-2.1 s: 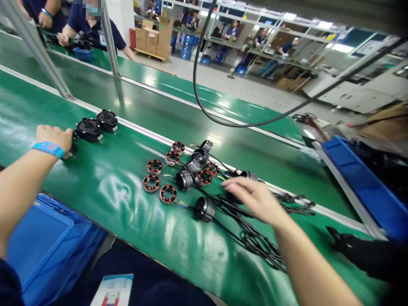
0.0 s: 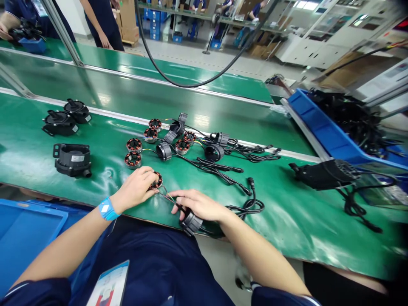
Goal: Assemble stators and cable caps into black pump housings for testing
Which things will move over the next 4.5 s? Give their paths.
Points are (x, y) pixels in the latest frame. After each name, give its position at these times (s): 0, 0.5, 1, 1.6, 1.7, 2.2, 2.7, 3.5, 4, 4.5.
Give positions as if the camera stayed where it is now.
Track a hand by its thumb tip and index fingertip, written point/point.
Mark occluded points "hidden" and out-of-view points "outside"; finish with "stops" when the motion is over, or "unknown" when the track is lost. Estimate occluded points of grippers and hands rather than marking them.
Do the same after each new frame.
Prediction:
black pump housing: (73, 160) (73, 160) (76, 162) (147, 186) (156, 185) (166, 186) (159, 182) (158, 176) (158, 186) (162, 191)
copper-wound stator: (156, 180) (155, 180) (153, 180) (171, 193) (171, 189) (174, 190) (162, 185) (159, 175) (159, 185) (163, 190)
black cap with cable: (191, 222) (178, 216) (180, 217) (182, 227) (182, 230) (180, 225) (176, 221) (166, 211) (203, 193) (198, 175)
left hand: (158, 189)/(156, 183) (155, 188)/(153, 193) (90, 157)/(75, 150) (163, 193)/(135, 174) (174, 198)/(146, 172) (178, 204)/(157, 171) (177, 192)/(151, 165) (172, 179)/(148, 177) (173, 195)/(162, 198) (170, 200)/(160, 196)
right hand: (173, 200)/(164, 198) (169, 182)/(169, 186) (165, 187)/(159, 176) (166, 214)/(177, 192) (166, 210)/(177, 182) (162, 204)/(173, 180) (162, 208)/(161, 179) (166, 260)/(145, 236) (195, 219)/(207, 168) (184, 187)/(193, 160)

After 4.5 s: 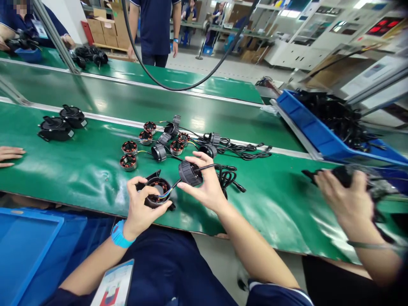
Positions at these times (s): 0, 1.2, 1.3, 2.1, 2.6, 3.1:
black pump housing: (157, 190) (158, 192) (158, 192) (149, 199) (159, 194) (165, 200)
black cap with cable: (191, 173) (167, 173) (166, 174) (153, 185) (155, 188) (149, 199)
left hand: (165, 199)/(156, 195) (151, 196)/(156, 193) (149, 197)/(154, 193) (145, 207)/(147, 198) (161, 200)/(158, 160) (157, 210)/(156, 182)
right hand: (177, 185)/(186, 159) (165, 184)/(162, 157) (165, 185)/(163, 158) (155, 203)/(148, 165) (164, 216)/(150, 168) (158, 227)/(157, 167)

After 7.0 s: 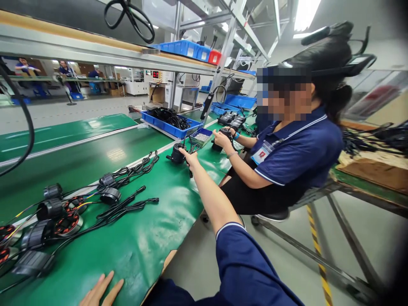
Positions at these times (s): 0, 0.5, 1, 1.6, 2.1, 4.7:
black cap with cable: (33, 263) (33, 263) (33, 263) (33, 263) outside outside
right hand: (185, 148)/(190, 150) (177, 148)/(199, 147) (176, 149)/(184, 146) (69, 255)/(62, 244) outside outside

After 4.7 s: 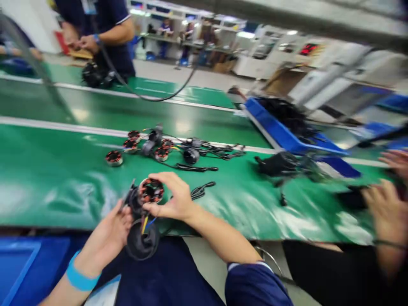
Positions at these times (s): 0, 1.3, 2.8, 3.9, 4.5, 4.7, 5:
black pump housing: (135, 200) (129, 190) (127, 198) (132, 202) (131, 204) (129, 203) (125, 204)
copper-wound stator: (152, 190) (136, 191) (131, 197) hidden hidden hidden hidden
black cap with cable: (143, 241) (139, 251) (158, 179) (138, 183) (137, 184) (136, 189) (131, 193)
left hand: (124, 206)/(127, 212) (133, 220)/(117, 207) (142, 203)/(131, 204) (136, 215)/(134, 205) (116, 211)/(126, 204) (119, 211)/(127, 204) (115, 206)/(115, 194)
right hand: (139, 211)/(145, 181) (134, 208)/(133, 185) (141, 196)/(163, 160) (142, 200)/(132, 170) (137, 203)/(135, 171) (136, 209)/(131, 175) (135, 213)/(123, 179)

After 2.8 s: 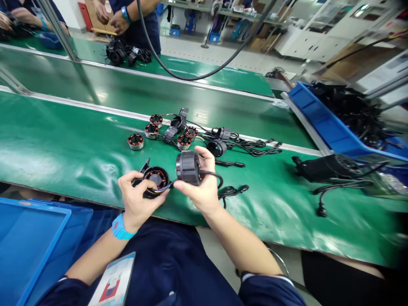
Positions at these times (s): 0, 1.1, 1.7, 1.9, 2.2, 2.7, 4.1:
black pump housing: (153, 181) (159, 188) (157, 189) (156, 189) (154, 189) (171, 184) (176, 189)
black cap with cable: (189, 167) (164, 169) (163, 170) (162, 174) (157, 177) (162, 181) (168, 185)
left hand: (165, 188)/(154, 188) (159, 198)/(157, 189) (140, 191)/(150, 187) (143, 191)/(151, 187) (143, 188)/(143, 176) (163, 189)/(173, 169) (170, 199)/(171, 181)
right hand: (173, 183)/(194, 148) (166, 186)/(159, 154) (162, 188)/(161, 156) (162, 194)/(158, 159) (161, 197)/(150, 162) (165, 202)/(159, 157) (187, 187)/(181, 174)

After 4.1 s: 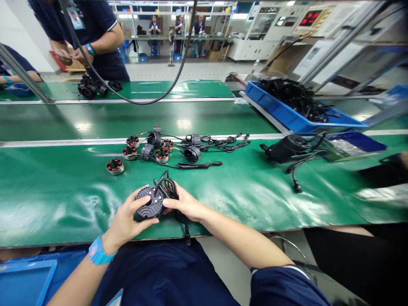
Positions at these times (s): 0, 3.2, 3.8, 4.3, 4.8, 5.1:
copper-wound stator: (115, 167) (115, 167) (126, 169) (134, 174) (138, 177) (137, 181)
black cap with cable: (147, 151) (147, 151) (158, 190) (167, 205) (167, 205) (158, 209)
black pump housing: hidden hidden hidden (89, 166) (88, 173) (90, 188)
right hand: (163, 201)/(161, 188) (171, 175)/(171, 167) (181, 211)/(179, 213) (159, 178)/(153, 175) (143, 182)/(147, 182) (143, 191)/(142, 182)

